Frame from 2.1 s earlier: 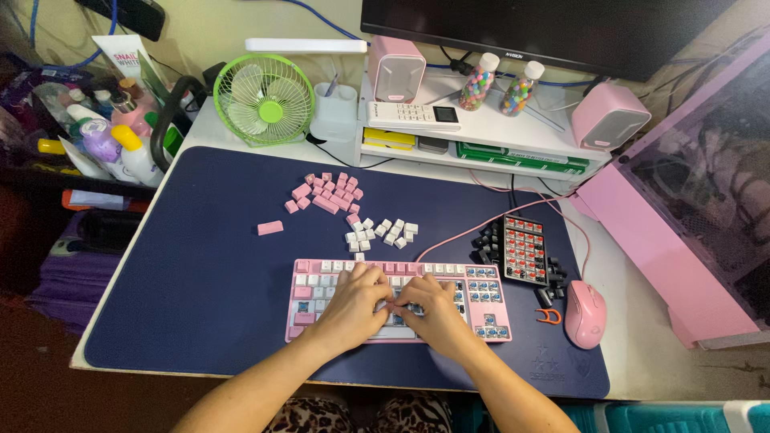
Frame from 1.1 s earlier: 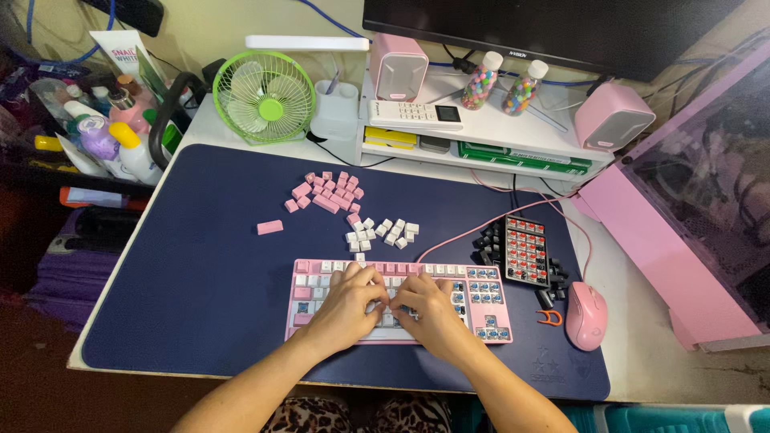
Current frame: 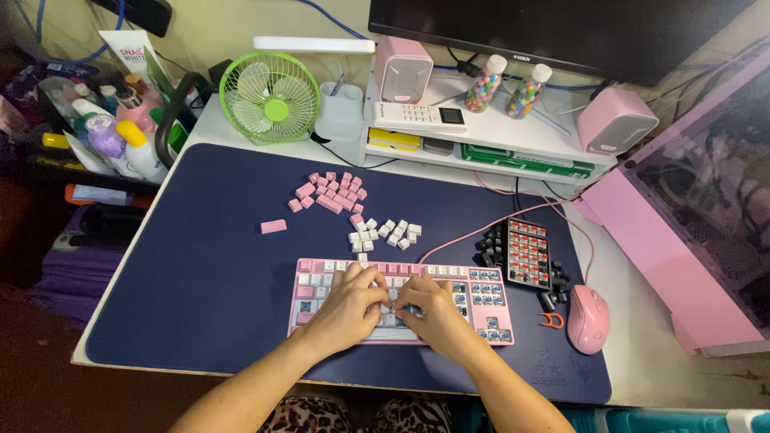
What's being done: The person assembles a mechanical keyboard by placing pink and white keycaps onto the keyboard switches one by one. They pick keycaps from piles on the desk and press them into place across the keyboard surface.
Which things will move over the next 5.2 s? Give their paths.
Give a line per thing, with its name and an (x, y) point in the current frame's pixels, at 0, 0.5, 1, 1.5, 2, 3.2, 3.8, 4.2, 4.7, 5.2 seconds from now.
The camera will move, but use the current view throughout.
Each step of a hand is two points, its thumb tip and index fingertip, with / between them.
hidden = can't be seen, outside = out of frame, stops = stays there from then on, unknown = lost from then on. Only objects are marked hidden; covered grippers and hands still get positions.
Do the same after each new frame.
small white keycap: hidden hidden hidden hidden hidden (394, 301) (403, 324) stops
left hand: (376, 308)/(385, 307) (379, 305)/(386, 306) (375, 301)/(383, 303) (359, 265)/(367, 254) (341, 238)/(359, 233) (391, 316)/(393, 297) (401, 334)/(400, 323) (399, 335)/(399, 325) (394, 328)/(396, 324) (395, 327)/(395, 326)
right hand: (397, 317)/(398, 312) (399, 319)/(396, 314) (398, 320)/(397, 315) (403, 284)/(401, 280) (384, 253)/(382, 243) (401, 312)/(402, 297) (409, 330)/(410, 322) (409, 332)/(408, 326) (407, 330)/(410, 328) (402, 331)/(408, 329)

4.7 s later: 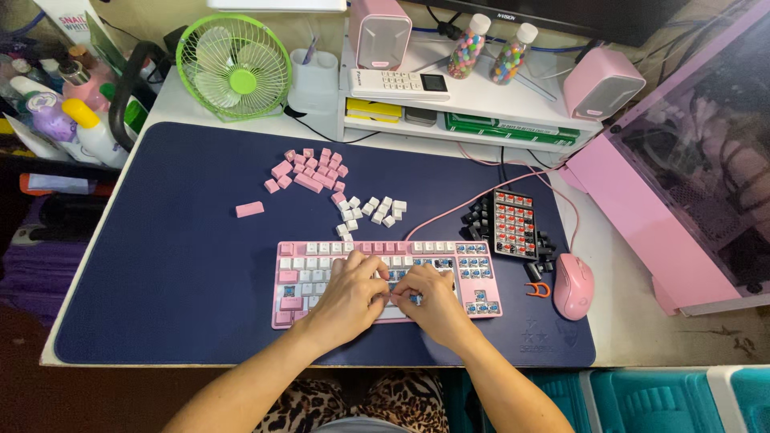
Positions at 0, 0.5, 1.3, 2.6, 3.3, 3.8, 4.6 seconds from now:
small white keycap: (391, 298) (389, 299) (385, 296) (375, 298) stops
left hand: (383, 301)/(384, 297) (383, 300)/(383, 299) (371, 296)/(380, 298) (365, 293)/(372, 294) (359, 261)/(362, 253) (364, 242)/(368, 229) (363, 230)/(369, 218)
right hand: (396, 302)/(399, 300) (390, 303)/(397, 301) (391, 301)/(392, 297) (389, 304)/(392, 299) (413, 239)/(422, 241) (449, 234)/(448, 228) (466, 253)/(465, 246)

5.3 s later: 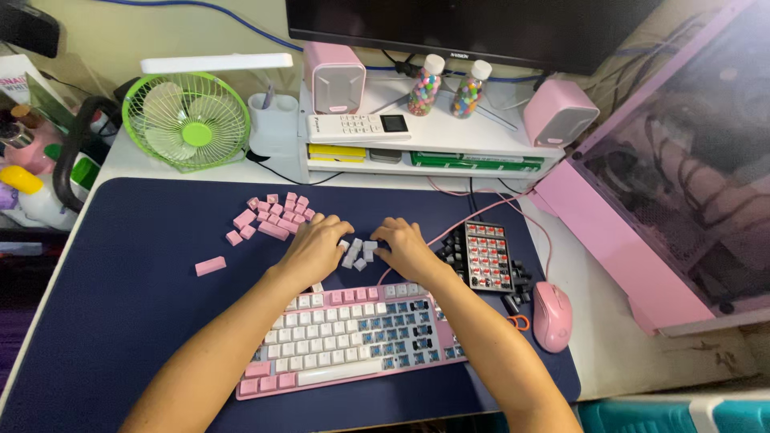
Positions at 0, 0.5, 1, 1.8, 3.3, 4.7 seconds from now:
wide white keycap: (371, 245) (387, 250) (425, 304) (425, 302) hidden (427, 302)
left hand: (343, 249)/(350, 233) (358, 261)/(364, 244) (408, 312)/(415, 303) (403, 311)/(416, 307) (412, 309)/(417, 306) (410, 308)/(418, 303)
right hand: (377, 253)/(375, 240) (390, 260)/(390, 251) (429, 316)/(429, 300) (426, 311)/(420, 298) (426, 308)/(423, 299) (433, 315)/(427, 299)

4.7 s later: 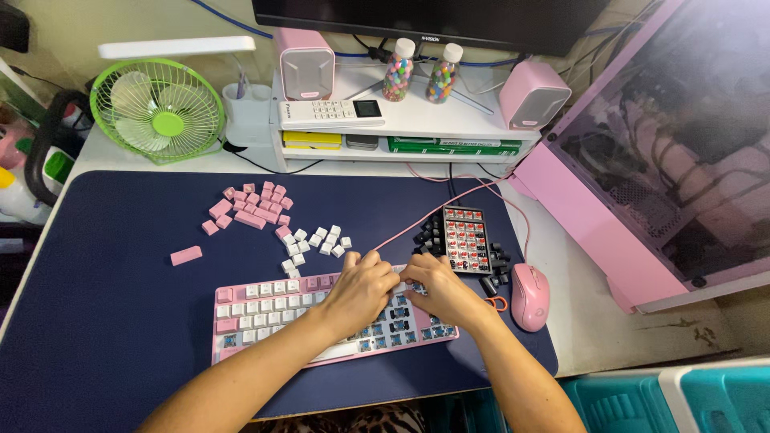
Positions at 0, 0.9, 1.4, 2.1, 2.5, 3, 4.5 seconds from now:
wide pink keycap: (220, 208) (220, 208) (220, 208) (220, 208) (220, 208) (220, 208) (362, 278)
wide white keycap: (402, 286) (395, 284) (396, 268) (352, 245) stops
left hand: (386, 293)/(394, 288) (392, 287)/(386, 279) (391, 280)/(391, 265) (282, 204)/(286, 197) (234, 206)/(237, 196) (194, 212)/(198, 203) (353, 288)/(361, 270)
right hand: (409, 300)/(403, 284) (402, 284)/(397, 282) (402, 278)/(402, 263) (359, 253)/(359, 241) (354, 256)/(356, 242) (306, 234)/(307, 225) (374, 289)/(372, 275)

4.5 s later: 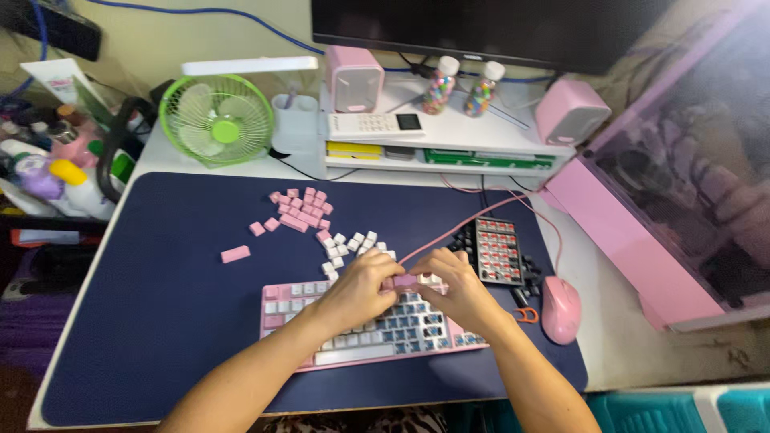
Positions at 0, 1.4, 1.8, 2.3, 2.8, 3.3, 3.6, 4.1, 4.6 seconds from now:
wide pink keycap: (404, 281) (436, 296) stops
left hand: (394, 290)/(402, 274) (424, 299)/(427, 294) stops
right hand: (414, 293)/(413, 278) (437, 304)/(440, 298) (438, 302)/(439, 299) (436, 298)/(438, 294) stops

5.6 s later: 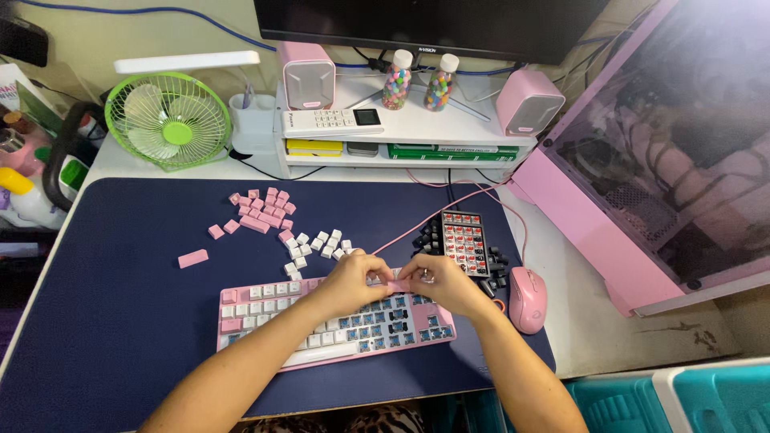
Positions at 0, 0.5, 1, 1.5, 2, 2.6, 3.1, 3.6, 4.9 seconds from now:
left hand: (392, 292)/(388, 283) (389, 297)/(389, 290) (390, 295)/(390, 293) stops
right hand: (404, 288)/(401, 280) (400, 296)/(399, 286) (399, 297)/(401, 292) stops

